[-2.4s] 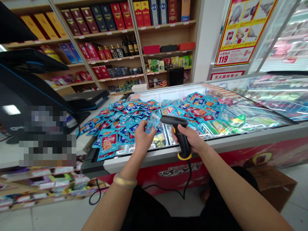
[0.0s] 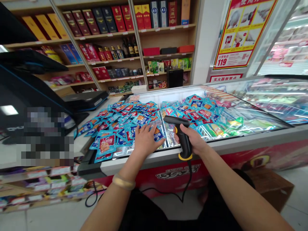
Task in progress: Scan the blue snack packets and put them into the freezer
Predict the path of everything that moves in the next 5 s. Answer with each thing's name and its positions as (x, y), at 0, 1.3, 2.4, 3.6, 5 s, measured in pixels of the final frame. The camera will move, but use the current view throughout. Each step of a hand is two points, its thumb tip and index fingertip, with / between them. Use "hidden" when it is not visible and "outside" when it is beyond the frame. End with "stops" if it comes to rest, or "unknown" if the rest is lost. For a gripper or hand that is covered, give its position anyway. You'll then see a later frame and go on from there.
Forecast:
black and yellow barcode scanner: (182, 133) (182, 134) (183, 134) (235, 123) (180, 135)
blue snack packet with navy label: (157, 135) (148, 125) (150, 125) (197, 107) hidden
blue snack packet with navy label: (141, 119) (141, 119) (141, 119) (141, 119) (150, 124)
left hand: (163, 138)/(157, 126) (152, 126)/(152, 126) (154, 126)/(155, 124) (200, 120)/(198, 107) (151, 127)/(152, 126)
right hand: (178, 125)/(176, 132) (178, 128)/(175, 134) (181, 126)/(177, 133) (239, 111)/(226, 119) (176, 127)/(172, 134)

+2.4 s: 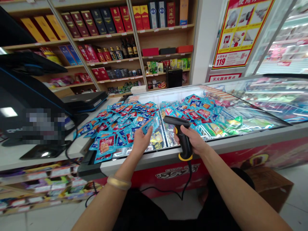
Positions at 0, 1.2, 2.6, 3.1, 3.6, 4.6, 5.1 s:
black and yellow barcode scanner: (182, 133) (233, 122) (179, 135) (178, 136) (178, 136) (233, 120) (211, 123)
blue snack packet with navy label: (149, 126) (193, 108) hidden hidden hidden hidden hidden
blue snack packet with navy label: (140, 121) (140, 121) (149, 125) (151, 126) (152, 126) (195, 109) hidden
left hand: (153, 126)/(154, 124) (199, 120)/(197, 107) (151, 127)/(151, 127) (151, 130)/(152, 131) (151, 130)/(153, 129) (206, 116)/(200, 107) (170, 125)/(166, 112)
right hand: (180, 126)/(176, 133) (238, 110)/(225, 118) (175, 127)/(171, 134) (173, 129)/(171, 137) (173, 129)/(171, 137) (238, 107)/(226, 117) (213, 112)/(204, 120)

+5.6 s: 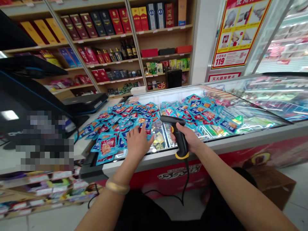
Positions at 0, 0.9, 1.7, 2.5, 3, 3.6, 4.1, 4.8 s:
black and yellow barcode scanner: (179, 133) (179, 134) (178, 136) (177, 137) (220, 122) (237, 118) (194, 128) (181, 135)
blue snack packet: (143, 133) (145, 134) (140, 124) (141, 124) (184, 108) (200, 108) hidden hidden
blue snack packet with red label: hidden hidden (144, 142) (144, 142) (144, 142) (144, 142) (141, 139) (138, 134)
left hand: (151, 136)/(144, 124) (151, 136)/(150, 127) (140, 126)/(139, 124) (140, 126)/(140, 123) (182, 111)/(186, 104) (208, 121)/(203, 105) (152, 131)/(145, 121) (131, 132)/(135, 128)
right hand: (176, 122)/(172, 131) (177, 124)/(173, 133) (173, 129)/(170, 137) (171, 131)/(169, 137) (222, 111)/(213, 120) (242, 106)/(230, 115) (195, 117)/(188, 125) (177, 126)/(173, 134)

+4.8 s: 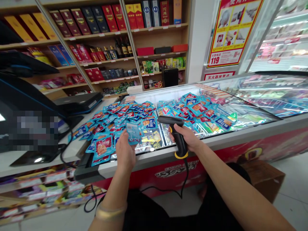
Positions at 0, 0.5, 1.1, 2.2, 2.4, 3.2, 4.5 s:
black and yellow barcode scanner: (178, 133) (177, 133) (176, 136) (225, 116) (224, 116) (187, 127) (182, 133)
blue snack packet with red label: (134, 133) (147, 125) (149, 125) (196, 108) (198, 106) hidden hidden
left hand: (127, 132)/(131, 128) (150, 127)/(150, 124) (150, 128)/(151, 122) (200, 121)/(203, 108) (203, 121)/(203, 105) (153, 129)/(151, 120) (150, 119)/(152, 122)
right hand: (173, 124)/(170, 132) (173, 126)/(169, 134) (171, 129)/(169, 136) (231, 104)/(220, 114) (229, 104)/(218, 114) (187, 116)/(182, 125) (177, 125)/(175, 134)

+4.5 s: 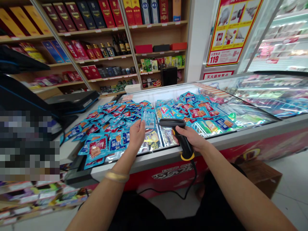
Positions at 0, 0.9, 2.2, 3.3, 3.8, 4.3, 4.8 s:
black and yellow barcode scanner: (180, 135) (211, 122) (176, 132) (175, 135) (175, 136) (177, 132) (221, 119)
blue snack packet with navy label: (149, 119) (174, 108) hidden hidden hidden hidden hidden
blue snack packet with navy label: (127, 138) (127, 138) (135, 136) (146, 126) (147, 127) (149, 125) (189, 107)
left hand: (147, 120)/(149, 123) (171, 112)/(173, 107) (135, 141)/(135, 127) (142, 125)/(145, 129) (143, 127)/(146, 131) (144, 126)/(147, 127) (186, 105)/(188, 101)
right hand: (174, 127)/(173, 135) (211, 110)/(204, 119) (174, 122)/(170, 131) (170, 127)/(167, 135) (169, 128)/(168, 137) (174, 124)/(170, 132) (224, 107)/(214, 116)

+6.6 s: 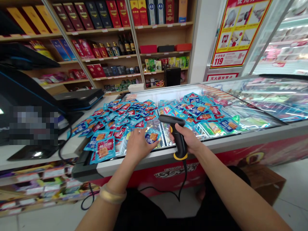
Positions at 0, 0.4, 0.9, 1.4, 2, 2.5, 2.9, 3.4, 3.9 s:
black and yellow barcode scanner: (178, 133) (178, 133) (177, 134) (176, 135) (185, 131) (230, 120) (229, 120) (184, 129) (173, 132)
blue snack packet with navy label: (152, 137) (147, 133) (145, 126) (147, 128) (153, 123) (196, 103) hidden hidden hidden
blue snack packet with large red label: (105, 149) (105, 149) (105, 149) (105, 149) (105, 149) (105, 149) (105, 149) (110, 148) (114, 147)
left hand: (155, 140)/(147, 129) (149, 134)/(146, 129) (145, 132)/(143, 126) (146, 134)/(144, 128) (149, 130)/(149, 123) (193, 110)/(196, 103) (191, 114)/(188, 104) (123, 136)/(103, 127) (137, 140)/(132, 129)
right hand: (175, 124)/(170, 132) (175, 124)/(170, 132) (173, 125)/(169, 134) (170, 128)/(168, 136) (182, 121)/(177, 129) (235, 108)/(223, 117) (235, 108)/(222, 117) (183, 119)/(178, 128) (170, 122)/(166, 131)

